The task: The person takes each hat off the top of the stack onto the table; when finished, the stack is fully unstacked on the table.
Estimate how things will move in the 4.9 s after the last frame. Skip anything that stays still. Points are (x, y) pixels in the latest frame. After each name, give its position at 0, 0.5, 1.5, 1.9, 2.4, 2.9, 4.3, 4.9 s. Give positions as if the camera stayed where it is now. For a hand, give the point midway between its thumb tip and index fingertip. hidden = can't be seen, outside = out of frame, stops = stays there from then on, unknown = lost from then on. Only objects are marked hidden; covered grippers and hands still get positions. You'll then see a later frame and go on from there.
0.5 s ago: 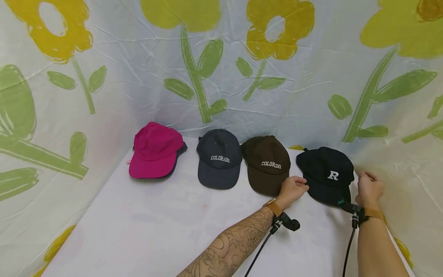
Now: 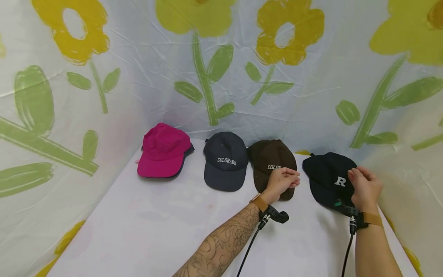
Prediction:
left hand: (301, 177) (295, 172) (260, 168) (244, 166) (227, 165) (205, 163) (150, 165) (139, 171)
right hand: (357, 168) (345, 162) (302, 154) (284, 153) (265, 151) (244, 147) (200, 147) (190, 148)

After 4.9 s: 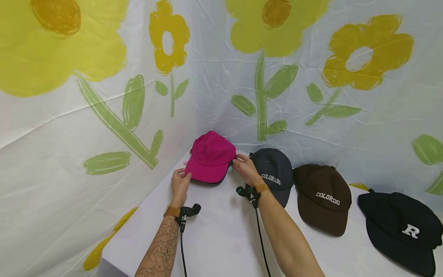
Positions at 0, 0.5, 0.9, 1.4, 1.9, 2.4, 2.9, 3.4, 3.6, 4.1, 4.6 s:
magenta cap: (210, 156) (211, 156) (211, 153) (216, 146) (224, 147) (242, 153) (269, 163) (290, 173) (298, 176) (325, 191) (346, 213)
left hand: (187, 172) (188, 171) (191, 168) (196, 163) (203, 163) (219, 170) (242, 181) (262, 190) (270, 194) (292, 208) (313, 231)
right hand: (236, 158) (235, 155) (238, 149) (242, 140) (254, 138) (273, 142) (303, 152) (329, 162) (339, 167) (370, 185) (399, 208)

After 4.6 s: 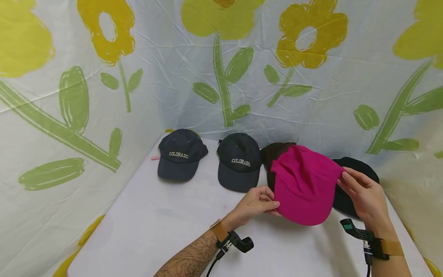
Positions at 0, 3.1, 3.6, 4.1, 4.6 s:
magenta cap: (305, 185) (370, 249) (354, 244) stops
left hand: (279, 205) outside (341, 271) (317, 228) (297, 207)

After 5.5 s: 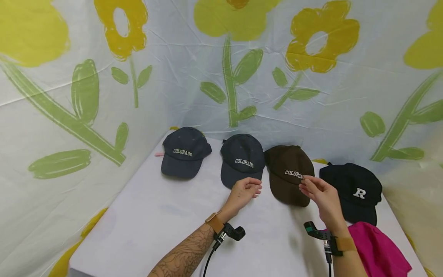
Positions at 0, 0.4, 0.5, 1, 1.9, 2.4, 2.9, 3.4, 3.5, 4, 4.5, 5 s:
navy Colorado cap: (184, 152) (184, 152) (184, 152) (184, 152) (184, 152) (184, 152) (183, 154) (184, 153) (184, 152) (184, 150) (186, 147) (188, 144)
left hand: (262, 186) (240, 178) (236, 177) (213, 170) (180, 170) (165, 172) (163, 173) (164, 171) (164, 171) (166, 169) (168, 167) (171, 165)
right hand: (307, 180) (277, 167) (272, 165) (249, 159) (218, 157) (209, 159) (206, 158) (206, 156) (207, 156) (210, 152) (209, 148) (214, 142)

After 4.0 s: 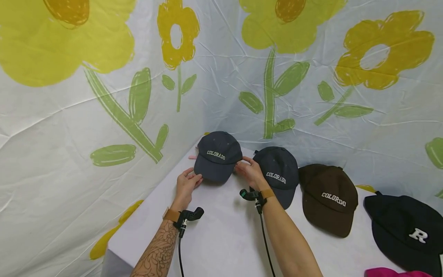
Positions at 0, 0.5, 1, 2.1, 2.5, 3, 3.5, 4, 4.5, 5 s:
navy Colorado cap: (217, 155) (219, 153) (221, 150) (237, 145) (255, 152) (276, 163) (297, 182) (313, 200) (327, 218) (337, 235)
left hand: (198, 172) (200, 170) (203, 169) (219, 166) (234, 173) (252, 182) (271, 197) (284, 213) (295, 229) (304, 245)
right hand: (242, 160) (242, 156) (247, 151) (264, 146) (283, 154) (306, 165) (329, 183) (348, 202) (364, 220) (376, 241)

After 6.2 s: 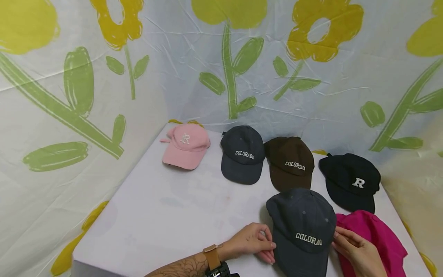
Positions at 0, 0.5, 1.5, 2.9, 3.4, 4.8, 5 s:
left hand: (277, 248) (273, 246) (249, 199) (189, 171) (173, 169) (170, 164) (169, 165)
right hand: (334, 231) (330, 234) (344, 214) (248, 163) (226, 150) (208, 151) (208, 148)

